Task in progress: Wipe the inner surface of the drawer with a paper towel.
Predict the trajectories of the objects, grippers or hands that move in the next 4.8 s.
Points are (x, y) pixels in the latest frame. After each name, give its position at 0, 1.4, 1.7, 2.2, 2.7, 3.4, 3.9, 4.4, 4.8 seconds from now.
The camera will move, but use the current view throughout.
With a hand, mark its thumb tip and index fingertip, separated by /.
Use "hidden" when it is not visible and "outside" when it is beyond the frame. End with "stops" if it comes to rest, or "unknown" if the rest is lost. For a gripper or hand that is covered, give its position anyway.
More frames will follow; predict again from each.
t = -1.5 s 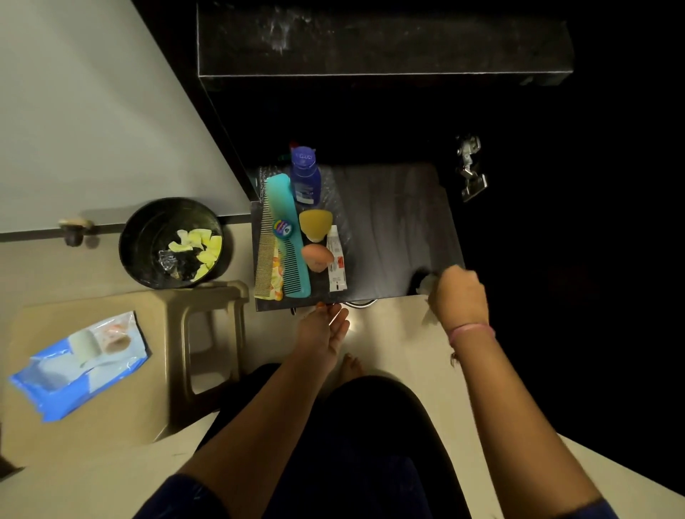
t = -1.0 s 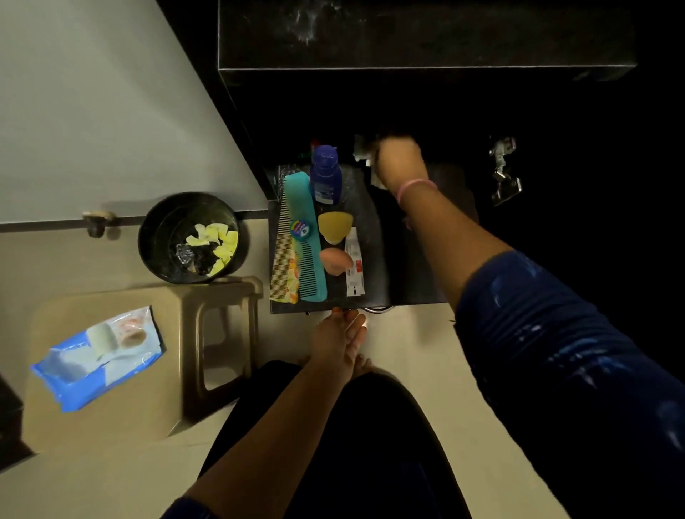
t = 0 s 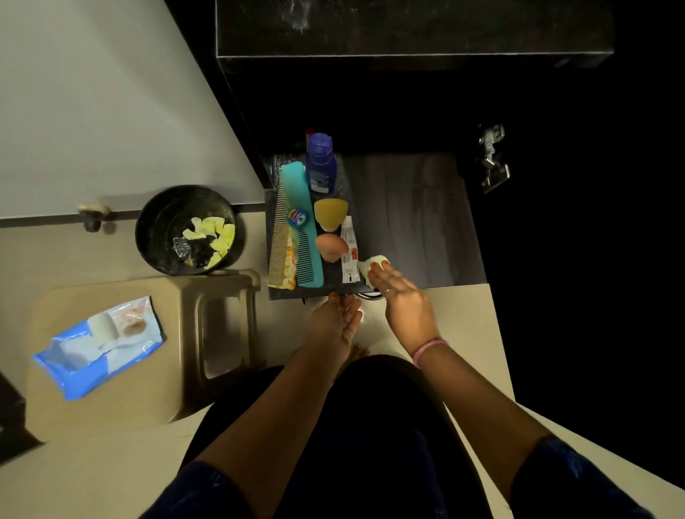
white paper towel: (372, 268) (406, 235) (425, 268) (421, 277) (404, 265) outside stops
yellow bottle: (331, 213) (331, 213) (331, 213) (331, 213) (331, 213) (331, 213) (331, 213) (339, 209) (385, 197)
peach bottle: (331, 247) (331, 247) (331, 247) (331, 247) (331, 247) (331, 247) (331, 247) (336, 248) (454, 224)
left hand: (341, 295)/(351, 291) (336, 296)/(344, 292) (336, 300)/(344, 291) (337, 296)/(351, 290) (312, 301)/(316, 298) (274, 244)/(281, 235) (275, 254)/(283, 252) (332, 214)/(327, 196) (380, 192)/(377, 175)
right hand: (396, 311)/(373, 280) (427, 264)/(416, 235) (462, 291)/(433, 264) (432, 296)/(426, 281) (430, 259)/(423, 242) outside (379, 263)/(374, 237) (326, 245)/(336, 240) (444, 228)/(460, 229)

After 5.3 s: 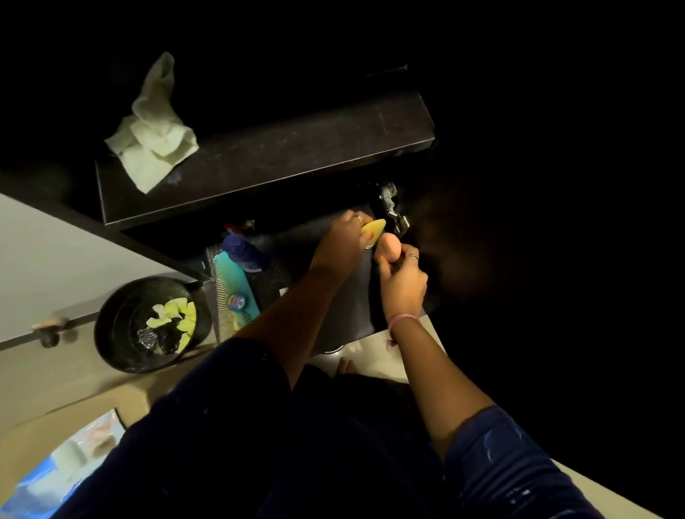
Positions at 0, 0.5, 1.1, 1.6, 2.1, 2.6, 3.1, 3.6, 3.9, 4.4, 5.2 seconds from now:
dark blue bottle: (245, 253) (245, 253) (267, 252) (286, 251) (357, 208) (366, 197) (366, 193) (368, 199) stops
small white tube with red mark: (284, 292) (284, 292) (284, 292) (284, 311) (406, 305) (398, 287) stops
orange keychain with metal ring: (240, 227) (240, 227) (240, 227) (240, 227) (240, 227) (240, 227) (240, 227) (244, 226) (247, 226) (237, 226) (337, 209)
left hand: (365, 232)/(362, 223) (372, 238)/(372, 214) (267, 267)/(266, 235) (280, 250)/(289, 226) (353, 206)/(355, 187) (372, 190)/(352, 183) (363, 206)/(350, 197) (251, 222)/(244, 230) (239, 233)/(234, 232) (240, 226)/(236, 232) (329, 187)/(321, 189)
right hand: (384, 255)/(397, 248) (378, 265)/(397, 254) (287, 328)/(309, 310) (290, 327)/(291, 327) (409, 316)/(409, 317) (395, 309)/(408, 293) (395, 314)/(398, 299) (313, 277)/(304, 268) (261, 227)/(256, 221) (253, 224)/(253, 220) (327, 263)/(332, 247)

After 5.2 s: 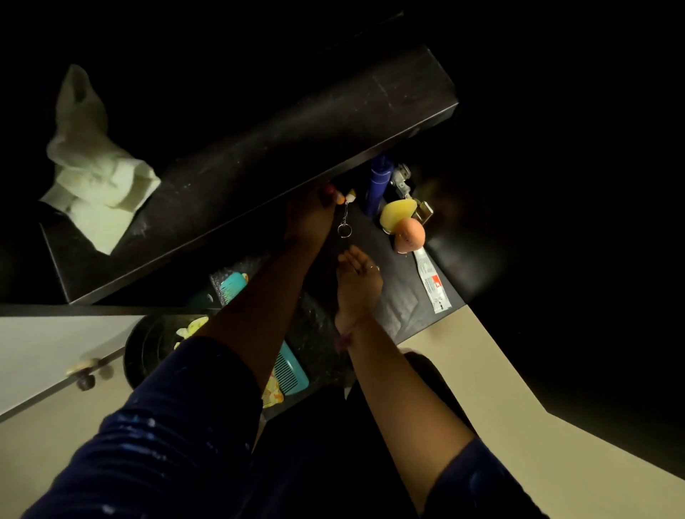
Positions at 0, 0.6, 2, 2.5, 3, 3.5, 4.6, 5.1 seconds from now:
white paper towel: (98, 177) (98, 177) (98, 177) (98, 177) (98, 177) (98, 177) (122, 218) (69, 220)
teal and beige combs with small round tin: (281, 365) (281, 365) (244, 339) (312, 307) (385, 264) (374, 277) stops
left hand: (331, 183)/(322, 185) (319, 196)/(312, 186) (255, 361)/(252, 362) (348, 343)/(346, 343) (381, 288)/(384, 291) (360, 318)/(363, 312) (254, 421)/(257, 426) (240, 420)/(239, 406)
right hand: (345, 268)/(347, 248) (342, 270)/(340, 256) (230, 347)/(249, 341) (315, 309)/(324, 313) (387, 274)/(396, 271) (371, 271)/(368, 264) (153, 206)/(172, 182) (72, 241)/(59, 207)

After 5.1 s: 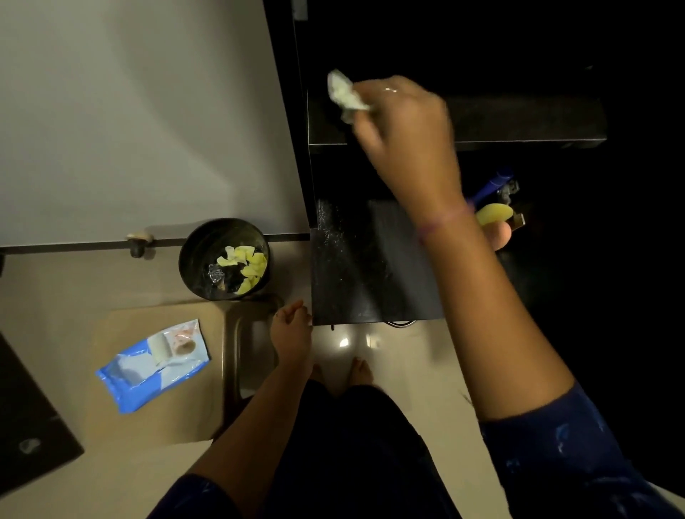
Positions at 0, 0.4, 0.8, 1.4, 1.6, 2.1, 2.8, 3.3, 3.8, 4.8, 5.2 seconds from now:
white paper towel: (346, 94) (408, 242) (415, 196) (407, 247) (402, 196) (370, 184) (330, 210) (324, 298) (313, 233) (332, 315) (395, 188)
left hand: (302, 311)/(302, 303) (311, 308)/(323, 315) (311, 307)/(319, 311) (313, 307)/(316, 306) (313, 309)/(316, 310) (311, 309)/(318, 309) (301, 309)/(315, 307) (297, 310)/(314, 309) (289, 318)/(311, 319) (304, 312)/(310, 312) (312, 312)/(315, 310)
right hand: (366, 102)/(361, 82) (419, 254)/(414, 238) (420, 212)/(417, 204) (410, 265)/(403, 246) (411, 210)/(405, 204) (377, 209)/(371, 213) (334, 217)/(330, 209) (331, 314)/(314, 290) (316, 244)/(313, 235) (337, 347)/(321, 336) (408, 204)/(402, 192)

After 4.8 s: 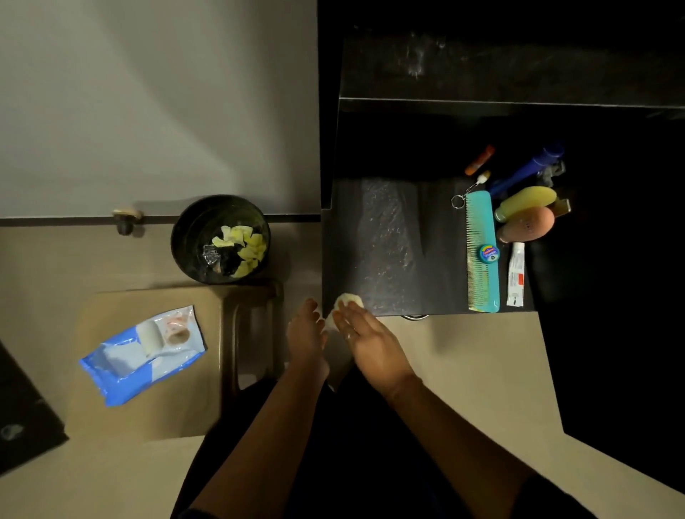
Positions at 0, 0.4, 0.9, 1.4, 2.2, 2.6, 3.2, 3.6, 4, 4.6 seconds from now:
white paper towel: (345, 306) (418, 166) (349, 283) (389, 168) (398, 176) (374, 301) (402, 207) (400, 306) (427, 185) (421, 207)
right hand: (352, 343)/(332, 329) (435, 184)/(427, 170) (360, 321)/(341, 293) (400, 177)/(397, 176) (412, 182)/(409, 180) (375, 329)/(368, 314) (408, 231)/(392, 210) (416, 308)/(398, 298) (424, 205)/(421, 180) (446, 221)/(431, 205)

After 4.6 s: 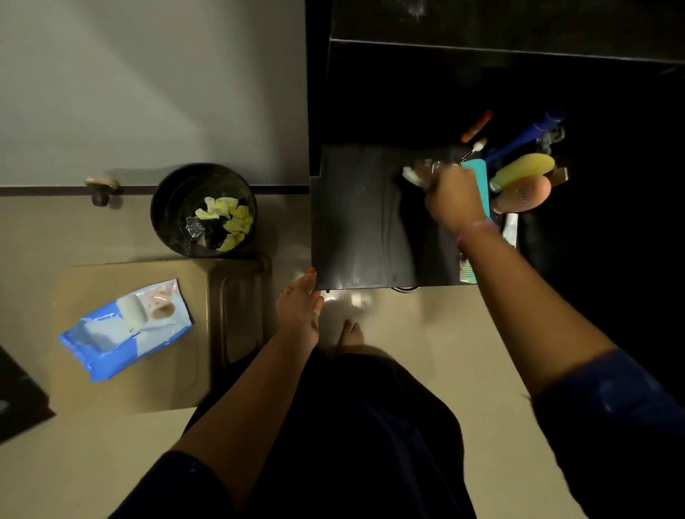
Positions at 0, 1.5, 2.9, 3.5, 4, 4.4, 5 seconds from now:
white paper towel: (415, 174) (433, 240) (405, 128) (320, 214) (391, 131) (332, 287) (329, 267)
right hand: (441, 189)/(426, 172) (434, 263)/(433, 232) (406, 139)/(405, 136) (327, 246)/(309, 237) (409, 145)/(400, 141) (346, 322)/(321, 304) (339, 292)/(319, 272)

